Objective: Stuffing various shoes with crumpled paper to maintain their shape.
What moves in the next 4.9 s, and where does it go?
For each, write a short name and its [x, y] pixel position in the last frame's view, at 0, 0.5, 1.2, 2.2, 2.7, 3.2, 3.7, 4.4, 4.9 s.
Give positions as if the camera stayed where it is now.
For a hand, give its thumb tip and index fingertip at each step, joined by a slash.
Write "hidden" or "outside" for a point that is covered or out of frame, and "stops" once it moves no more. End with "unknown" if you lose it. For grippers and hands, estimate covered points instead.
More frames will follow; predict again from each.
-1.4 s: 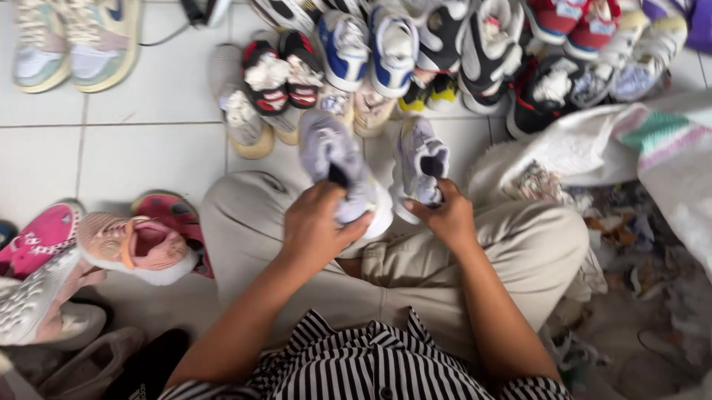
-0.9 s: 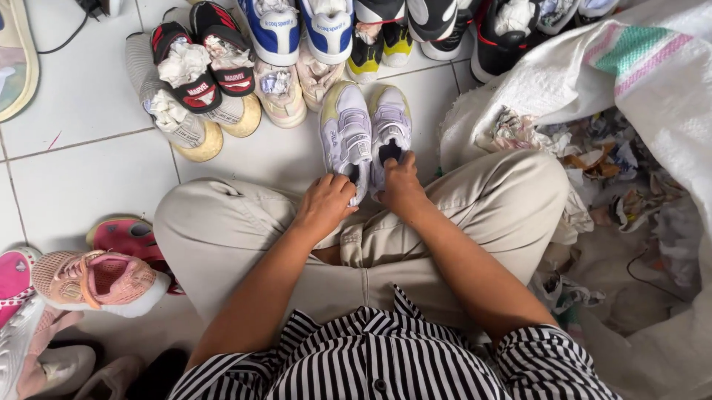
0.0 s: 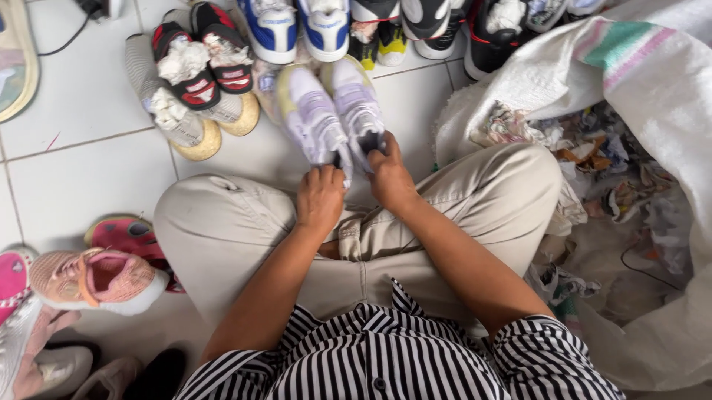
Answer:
lavender and white velcro sneaker: [315, 122] [307, 119] [301, 128] stops
crumpled white paper sheet: hidden hidden [535, 149] [495, 134] [381, 160] [390, 181] [378, 172] [368, 164] [364, 173]
small pinkish paper scrap: hidden hidden hidden [459, 149] [312, 138] [320, 149] [349, 163] [349, 178] [354, 175]
left hand: [344, 194]/[337, 177] [352, 171]/[345, 164] [501, 137]/[510, 127] [479, 153]/[480, 125] [333, 135]/[326, 119] [316, 160]/[311, 137] [356, 168]/[353, 158] [348, 175]/[346, 149] [366, 176]/[354, 151]
right hand: [369, 175]/[371, 155] [404, 164]/[405, 147] [542, 190]/[566, 169] [516, 138]/[504, 121] [397, 160]/[397, 155] [407, 168]/[403, 165] [393, 153]/[384, 158] [370, 177]/[375, 143] [361, 198]/[360, 165]

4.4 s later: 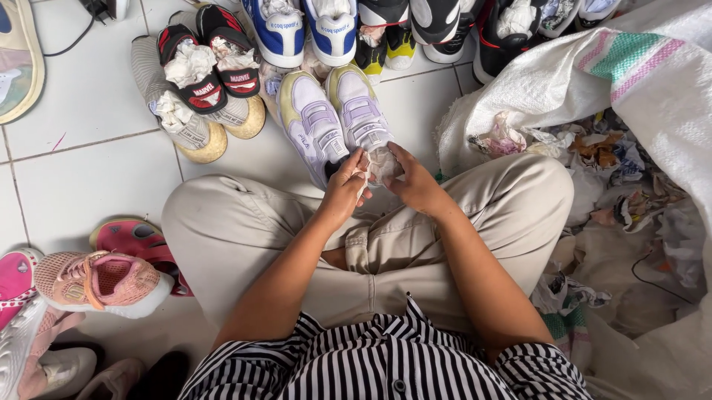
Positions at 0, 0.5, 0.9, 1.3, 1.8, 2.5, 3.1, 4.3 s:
lavender and white velcro sneaker: [359, 114] [359, 114] [359, 114] [359, 114] [365, 132] [368, 132] [371, 131] [423, 129]
crumpled white paper sheet: [383, 164] [380, 174] [397, 162] [392, 162] [375, 185] [380, 182] hidden [424, 153]
left hand: [362, 175]/[360, 149] [380, 176]/[368, 150] [375, 170]/[381, 156] [383, 140]/[381, 141] [377, 150]/[376, 149] [381, 152]/[383, 150] [381, 146]/[382, 145] [539, 139]/[547, 126]
right hand: [385, 177]/[390, 143] [377, 199]/[377, 165] [413, 154]/[407, 148] [404, 151]/[402, 144] [383, 190]/[382, 163] [385, 160]/[398, 142] [391, 149]/[392, 144] [647, 189]/[642, 172]

